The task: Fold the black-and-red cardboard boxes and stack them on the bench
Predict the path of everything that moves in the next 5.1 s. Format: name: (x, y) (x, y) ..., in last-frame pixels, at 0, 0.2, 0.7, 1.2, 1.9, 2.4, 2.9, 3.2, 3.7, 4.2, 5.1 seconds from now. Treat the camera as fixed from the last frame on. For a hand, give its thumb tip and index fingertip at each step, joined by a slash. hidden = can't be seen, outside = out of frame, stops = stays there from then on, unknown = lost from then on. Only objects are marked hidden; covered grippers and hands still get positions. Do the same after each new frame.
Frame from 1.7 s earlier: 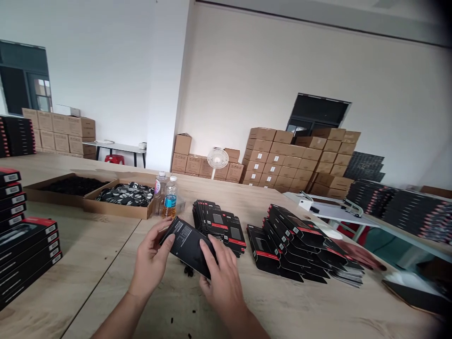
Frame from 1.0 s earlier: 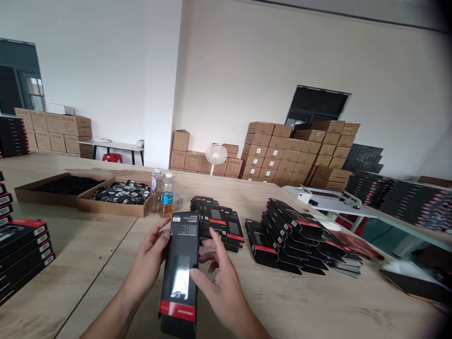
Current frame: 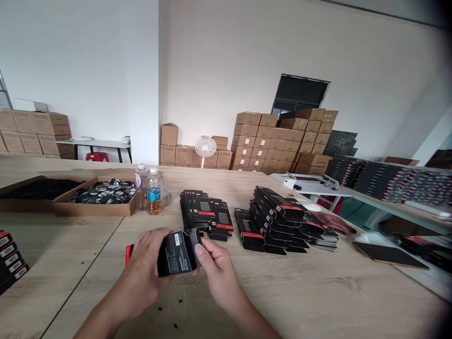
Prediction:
black-and-red cardboard box: (169, 253) (172, 253) (171, 255) (173, 260) (176, 247) (172, 246) (199, 216) (242, 217) (240, 213) (246, 219) (246, 219)
black-and-red cardboard box: (222, 217) (222, 217) (222, 217) (222, 217) (222, 217) (222, 217) (222, 217) (222, 217) (222, 217) (219, 214) (157, 212)
left hand: (169, 265)/(178, 237) (168, 265)/(176, 236) (166, 266)/(180, 235) (172, 270)/(184, 240) (181, 258)/(172, 225) (167, 235)/(164, 231) (170, 236)/(163, 229) (175, 246)/(172, 234) (175, 254)/(180, 244) (174, 253)/(179, 245) (172, 243)/(173, 239)
right hand: (195, 246)/(184, 246) (201, 241)/(196, 243) (195, 247)/(199, 253) (197, 245)/(194, 252) (189, 260)/(200, 226) (194, 251)/(212, 218) (211, 246)/(210, 214) (242, 226)/(244, 216) (243, 227)/(241, 215) (214, 223)/(225, 223) (195, 230)/(194, 240)

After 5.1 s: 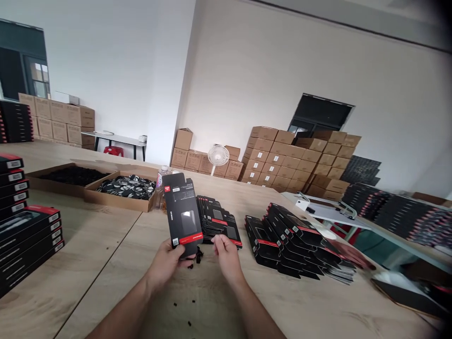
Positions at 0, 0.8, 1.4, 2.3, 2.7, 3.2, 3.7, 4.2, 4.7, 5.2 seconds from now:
black-and-red cardboard box: (183, 214) (191, 226) (183, 215) (195, 225) (183, 263) (191, 289) (204, 285) (192, 279) (197, 283) (197, 292)
left hand: (192, 245)/(192, 242) (190, 245)/(191, 248) (194, 246)/(193, 245) (201, 260)/(205, 261) (185, 236)/(200, 242) (201, 257)/(206, 268) (197, 245)/(216, 281) (191, 238)/(191, 245) (196, 242)/(188, 228) (202, 251)/(203, 251)
right hand: (213, 236)/(210, 246) (204, 265)/(203, 268) (212, 268)/(208, 269) (209, 246)/(209, 246) (192, 266)/(197, 277) (217, 243)/(216, 248) (217, 250)/(206, 257) (196, 260)/(188, 261) (204, 255)/(207, 233) (214, 242)/(208, 242)

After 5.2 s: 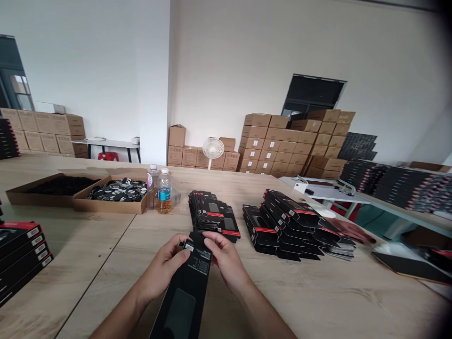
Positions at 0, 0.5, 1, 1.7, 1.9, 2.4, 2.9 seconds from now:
black-and-red cardboard box: (185, 292) (191, 296) (193, 295) (178, 244) (176, 240) (236, 200) (250, 216)
left hand: (192, 248)/(194, 247) (196, 259)/(199, 254) (195, 253)/(198, 243) (161, 221)/(156, 218) (162, 222)/(159, 215) (168, 227)/(160, 215) (170, 232)/(165, 218)
right hand: (205, 237)/(202, 237) (206, 243)/(203, 250) (205, 242)/(200, 250) (184, 277)/(191, 229) (195, 276)/(185, 233) (236, 220)/(244, 201) (247, 222)/(246, 213)

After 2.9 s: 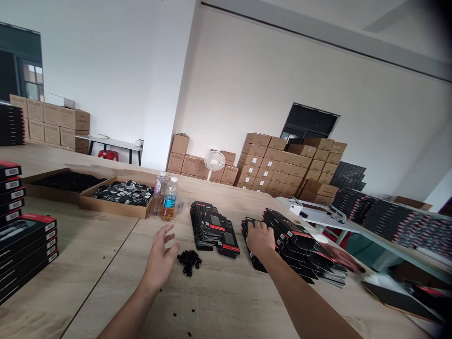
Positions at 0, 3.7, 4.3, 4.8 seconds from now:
black-and-red cardboard box: (227, 237) (204, 219) (181, 266) (185, 294)
left hand: (178, 240)/(173, 226) (198, 246)/(201, 254) (181, 236)/(198, 245) (199, 264)/(204, 280)
right hand: (247, 239)/(246, 229) (199, 248)/(202, 247) (189, 270)/(194, 281) (218, 246)/(214, 253)

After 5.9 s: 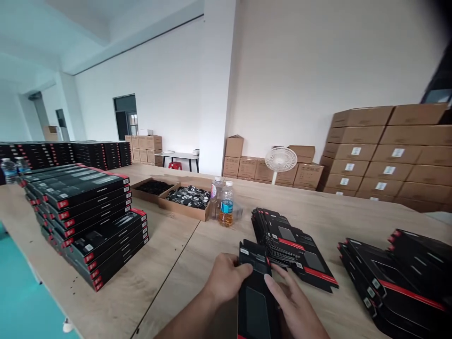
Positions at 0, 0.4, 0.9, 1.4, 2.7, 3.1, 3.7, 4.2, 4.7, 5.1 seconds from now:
black-and-red cardboard box: (256, 294) (261, 298) (266, 320) outside (281, 332) (261, 278) (372, 268) (401, 274) stops
black-and-red cardboard box: (313, 262) (313, 262) (313, 262) (313, 262) (313, 262) (313, 262) (313, 262) (312, 256) (314, 242) (240, 245)
left hand: (257, 266)/(256, 271) (258, 268)/(250, 249) (269, 282)/(265, 275) (274, 297)/(275, 293) (267, 277)/(266, 266) (242, 250)/(232, 243) (243, 258)/(233, 242) (244, 261)/(242, 252) (249, 260)/(252, 267) (255, 268)/(254, 266)
right hand: (266, 274)/(262, 262) (271, 272)/(267, 256) (281, 272)/(274, 267) (286, 281)/(278, 287) (289, 279)/(268, 268) (262, 327)/(257, 267) (351, 262)/(344, 246) (308, 270)/(328, 274) (338, 248)/(335, 259) (276, 276)/(272, 279)

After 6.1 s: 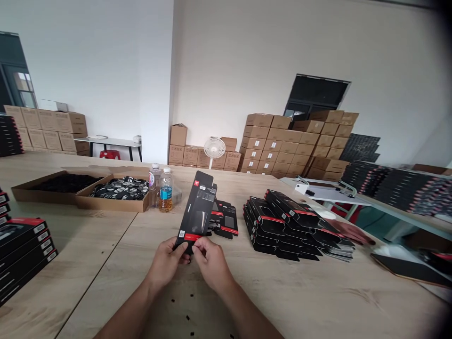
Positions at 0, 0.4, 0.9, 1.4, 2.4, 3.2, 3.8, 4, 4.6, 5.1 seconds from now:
black-and-red cardboard box: (197, 213) (209, 214) (205, 213) (198, 215) (178, 262) (188, 280) (197, 265) (188, 278) (188, 288) (187, 292)
left hand: (191, 242)/(192, 244) (194, 251)/(202, 245) (198, 249)/(204, 245) (193, 248)/(196, 241) (180, 238)/(198, 255) (183, 245)/(213, 285) (195, 243)/(193, 259) (187, 238)/(187, 242) (194, 242)/(194, 237) (197, 250)/(200, 249)
right hand: (195, 247)/(195, 253) (199, 245)/(194, 251) (197, 244)/(196, 243) (206, 241)/(207, 248) (210, 239)/(207, 225) (218, 251)/(197, 243) (205, 239)/(196, 237) (193, 249)/(187, 250) (204, 235)/(200, 248) (207, 239)/(206, 245)

